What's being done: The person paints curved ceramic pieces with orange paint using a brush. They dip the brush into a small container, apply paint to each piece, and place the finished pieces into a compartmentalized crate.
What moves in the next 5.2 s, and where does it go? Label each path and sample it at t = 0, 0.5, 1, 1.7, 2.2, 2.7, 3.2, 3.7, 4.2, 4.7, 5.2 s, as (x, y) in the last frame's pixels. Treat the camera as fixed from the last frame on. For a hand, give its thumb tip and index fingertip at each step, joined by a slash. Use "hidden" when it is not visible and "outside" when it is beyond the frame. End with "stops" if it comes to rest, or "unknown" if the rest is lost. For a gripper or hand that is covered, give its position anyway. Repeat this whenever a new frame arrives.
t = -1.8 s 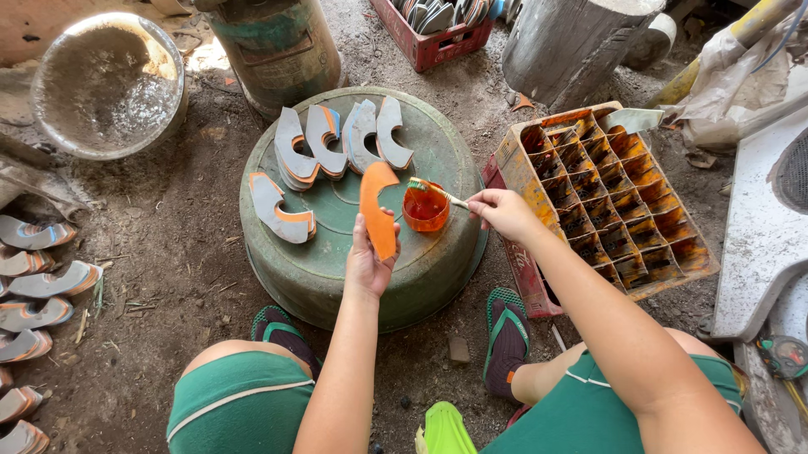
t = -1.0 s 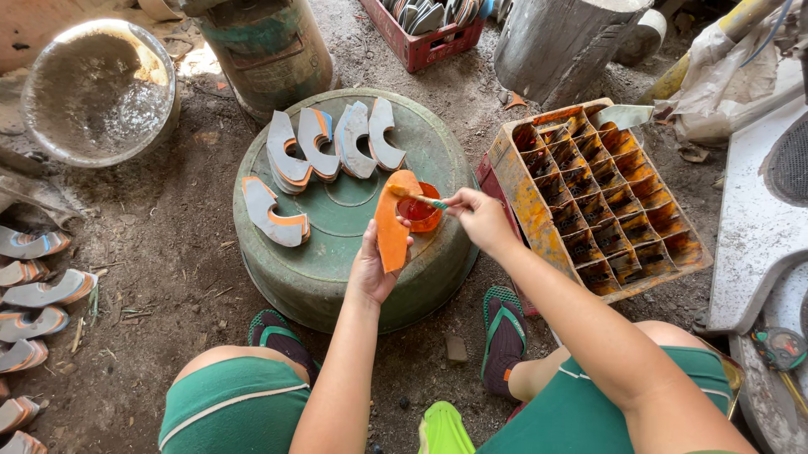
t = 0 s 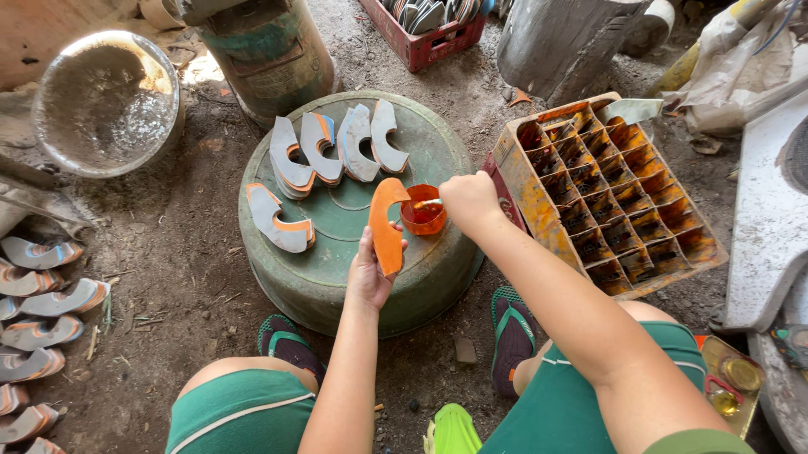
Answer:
curved orange piece: (383, 226) (381, 222) (390, 221) (400, 223) (398, 222) (403, 227) (403, 229) (404, 235) (393, 219) stops
green and white toothbrush: (434, 202) (464, 194) (463, 195) (450, 203) (432, 212) (448, 196) (454, 201) (441, 209) (440, 201) stops
left hand: (365, 228)/(390, 225) (364, 225)/(389, 219) (373, 224)/(398, 217) (384, 225)/(406, 220) (381, 225)/(405, 221) (383, 225)/(410, 226) (383, 225)/(412, 229) (386, 227)/(413, 233) (374, 221)/(400, 217) stops
right hand: (456, 200)/(455, 203) (481, 196)/(488, 192) (483, 205)/(487, 199) (467, 218)/(470, 213) (455, 226)/(456, 222) (464, 215)/(466, 210) (481, 204)/(477, 198) (469, 211)/(468, 205) (461, 214)/(460, 209) stops

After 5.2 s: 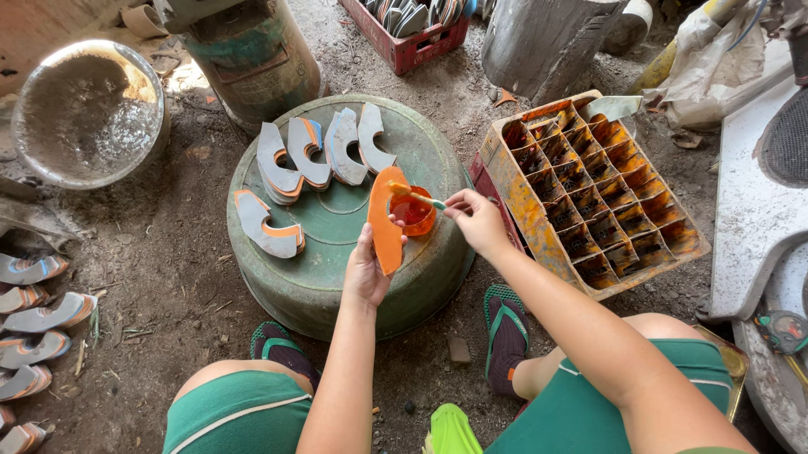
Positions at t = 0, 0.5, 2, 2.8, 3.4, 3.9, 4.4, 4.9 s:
curved orange piece: (383, 221) (386, 223) (379, 223) (376, 226) (378, 162) (412, 114) (380, 126) (372, 101)
green and white toothbrush: (428, 201) (446, 180) (412, 215) (409, 212) (413, 211) hidden hidden hidden
left hand: (364, 225)/(388, 220) (367, 226)/(392, 220) (358, 225)/(384, 222) (355, 225)/(372, 222) (349, 156)/(365, 162) (402, 112)/(410, 125) (379, 118)/(388, 134) (370, 96)/(385, 121)
right hand: (447, 213)/(448, 209) (458, 196)/(460, 193) (445, 208)/(440, 204) (420, 205)/(421, 205) (408, 215)/(410, 186) (457, 217)/(454, 189) (459, 188)/(464, 179) (391, 137)/(407, 122)

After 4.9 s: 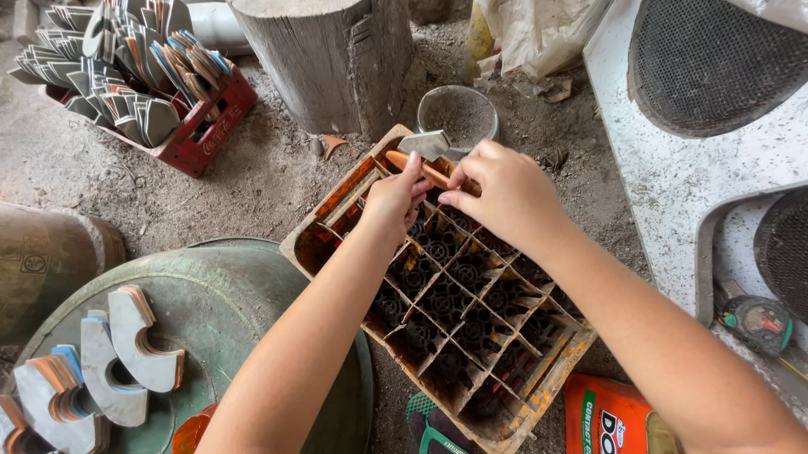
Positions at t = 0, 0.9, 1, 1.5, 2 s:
curved orange piece: (429, 174) (425, 158) (430, 160) (497, 164) (573, 183)
left hand: (413, 155)/(425, 176) (418, 133)/(401, 167) (412, 136)/(379, 153) (197, 294)/(181, 267) (93, 379)/(51, 369)
right hand: (445, 204)/(460, 188) (431, 173)/(447, 166) (435, 174)/(452, 165) (506, 176)/(520, 165) (469, 250)/(476, 241)

